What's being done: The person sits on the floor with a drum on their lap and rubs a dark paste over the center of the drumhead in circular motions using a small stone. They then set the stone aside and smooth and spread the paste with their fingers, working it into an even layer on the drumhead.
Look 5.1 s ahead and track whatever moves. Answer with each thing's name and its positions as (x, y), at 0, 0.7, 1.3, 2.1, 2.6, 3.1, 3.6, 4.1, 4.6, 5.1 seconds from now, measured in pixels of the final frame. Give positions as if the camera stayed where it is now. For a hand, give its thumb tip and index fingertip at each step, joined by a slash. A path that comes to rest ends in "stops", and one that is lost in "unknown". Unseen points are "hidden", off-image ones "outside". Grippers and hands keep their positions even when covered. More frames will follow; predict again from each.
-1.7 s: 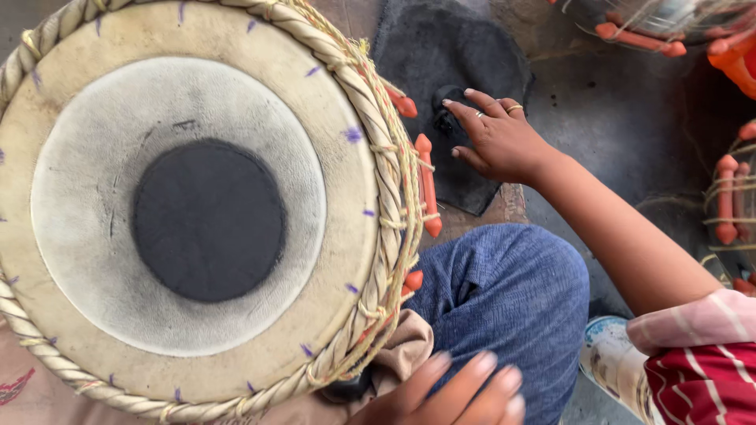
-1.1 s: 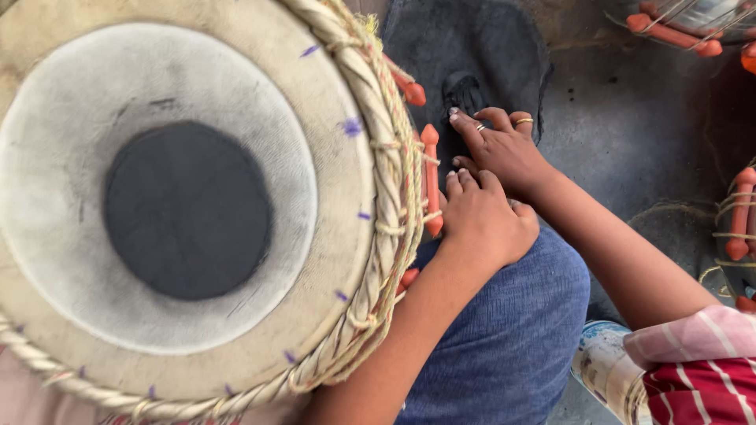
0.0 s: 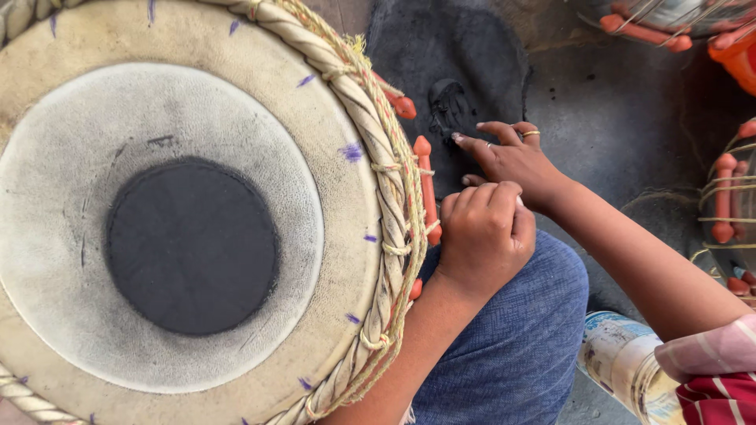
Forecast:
right hand: (468, 180)/(460, 137) (469, 176)/(452, 145) (454, 167)/(450, 123) (444, 153)/(448, 105) (453, 172)/(450, 129) (450, 172)/(449, 118) (437, 174)/(444, 114) (437, 174)/(443, 105) (438, 171)/(442, 108) (438, 175)/(441, 129)

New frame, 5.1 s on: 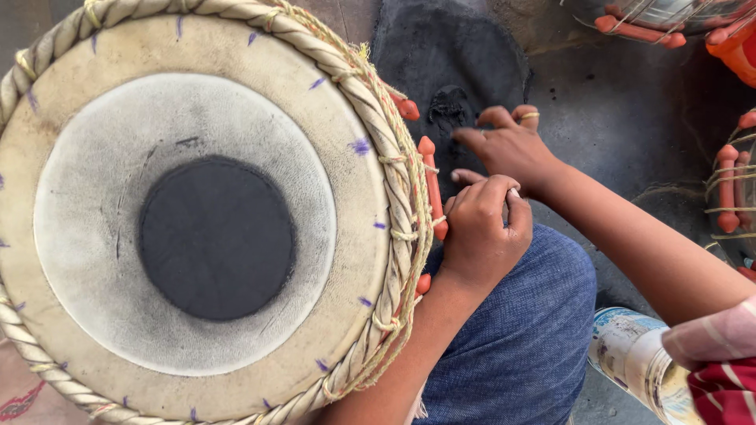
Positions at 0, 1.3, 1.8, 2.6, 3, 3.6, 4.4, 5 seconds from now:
left hand: (512, 192)/(514, 188) (504, 188)/(506, 187) (502, 192)/(499, 175) (499, 192)/(496, 178) (502, 192)/(501, 181) (505, 193)/(503, 185) stops
right hand: (445, 177)/(447, 132) (445, 163)/(443, 106) (446, 178)/(442, 128) (440, 181)/(442, 115) (445, 188)/(443, 136) (464, 184)/(444, 147) (456, 176)/(464, 115) (455, 190)/(456, 126)

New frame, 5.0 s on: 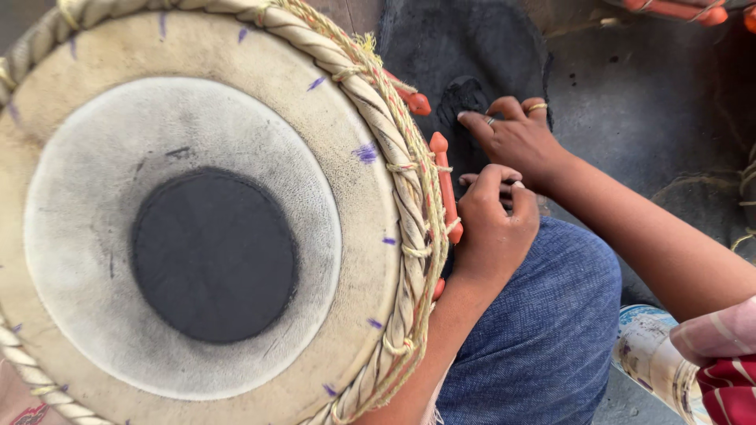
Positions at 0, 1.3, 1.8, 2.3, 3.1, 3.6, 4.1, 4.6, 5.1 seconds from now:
tabla drum with braided rim: (198, 230) (198, 230) (215, 231) (277, 221) (297, 213) (292, 211) (291, 214) (287, 213) (283, 216)
lump of black paste: (462, 102) (506, 69) (329, 141) (310, 190) (294, 223) (259, 218) (262, 230) (251, 238) (279, 234)
left hand: (518, 187)/(519, 180) (543, 210)/(532, 181) (96, 151)/outside (170, 185)/(70, 119) (183, 230)/(28, 67) (192, 235)/(49, 68) (172, 239)/(66, 72) (69, 224)/(73, 77) (85, 224)/(89, 79)
right hand: (468, 181)/(467, 114) outside/(529, 25) (532, 236)/(447, 64) (371, 323)/(398, 110) (322, 421)/(324, 219) (301, 412)/(290, 211) (310, 415)/(279, 216) (299, 396)/(266, 193) outside/(326, 234)

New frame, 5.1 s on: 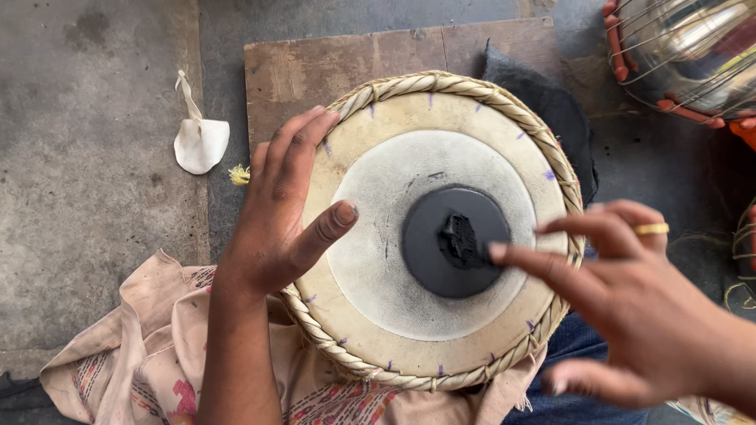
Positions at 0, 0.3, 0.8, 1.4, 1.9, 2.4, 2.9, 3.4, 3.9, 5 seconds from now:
tabla drum with braided rim: (430, 230) (433, 229) (430, 232) (428, 229) (427, 227) (422, 219) (424, 216) (421, 217) (418, 223) (417, 223)
left hand: (357, 216)/(331, 117) (352, 211)/(328, 116) (354, 221)/(326, 121) (364, 220)/(321, 114) (382, 227)/(326, 117) (382, 236)/(329, 115) (385, 228)/(327, 123) (383, 233)/(324, 134) (375, 237)/(320, 142) (383, 240)/(320, 151)
right hand: (541, 376)/(493, 243) (491, 372)/(470, 233) (481, 355)/(475, 219) (480, 377)/(476, 226) (459, 389)/(468, 247) (446, 367)/(460, 231) (458, 348)/(468, 216) (449, 344)/(468, 211) (451, 363)/(469, 224) outside/(455, 267)

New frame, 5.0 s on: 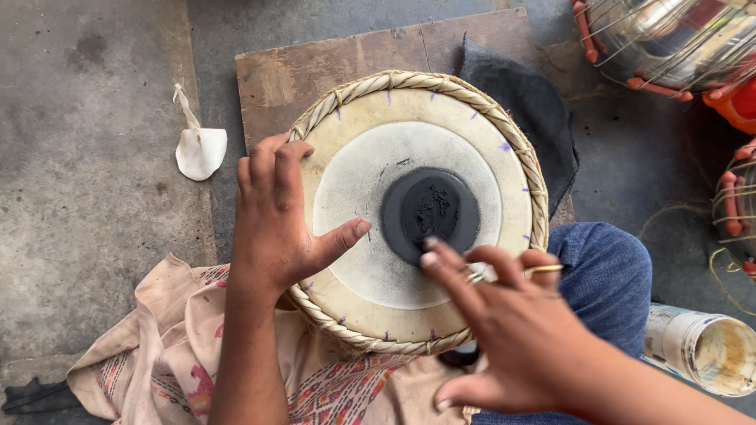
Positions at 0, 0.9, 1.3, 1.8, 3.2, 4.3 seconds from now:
left hand: (370, 226)/(307, 149) (353, 222)/(300, 154) (353, 218)/(297, 148) (353, 215)/(296, 151) (326, 180)/(253, 131) (305, 183)/(261, 146)
right hand: (434, 391)/(436, 245) (412, 376)/(426, 246) (420, 394)/(435, 249) (412, 388)/(430, 248) (407, 376)/(425, 256) (426, 326)/(428, 257)

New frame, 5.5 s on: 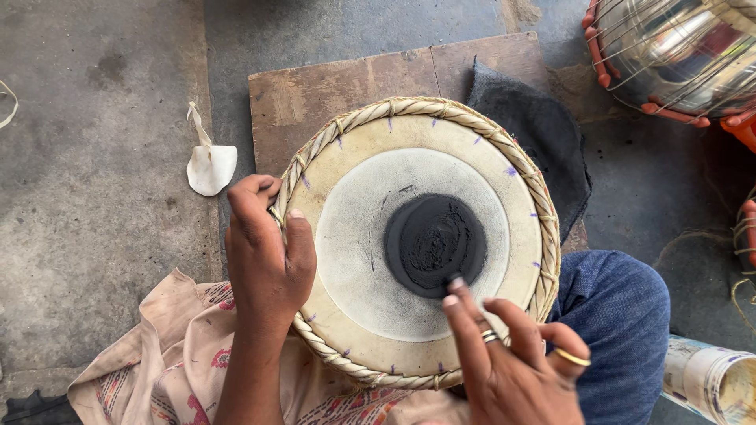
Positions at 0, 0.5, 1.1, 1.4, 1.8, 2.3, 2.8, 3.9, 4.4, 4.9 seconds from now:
tabla drum with braided rim: (416, 242) (412, 223) (414, 227) (415, 225) (413, 225) (413, 228) (410, 228) (415, 229) stops
lump of black paste: (433, 242) (420, 192) (401, 199) (386, 204) (390, 200) (395, 200) (391, 207) (396, 199) (391, 213) (403, 215)
left hand: (294, 214)/(266, 179) (318, 271)/(295, 248) (314, 180)/(285, 137) (327, 177)/(290, 132) (331, 178)/(288, 130) (314, 173)/(293, 129) (299, 174)/(292, 132) (294, 182)/(290, 134) (294, 192)/(291, 140) (296, 197)/(291, 143)
right hand: (449, 350)/(459, 284) (502, 162)/(559, 102) (473, 284)/(458, 176) (422, 281)/(396, 173) (414, 282)/(392, 174) (404, 324)/(397, 207) (396, 314)/(411, 193) (374, 364)/(396, 219) (376, 327)/(406, 196) (389, 327)/(432, 202)

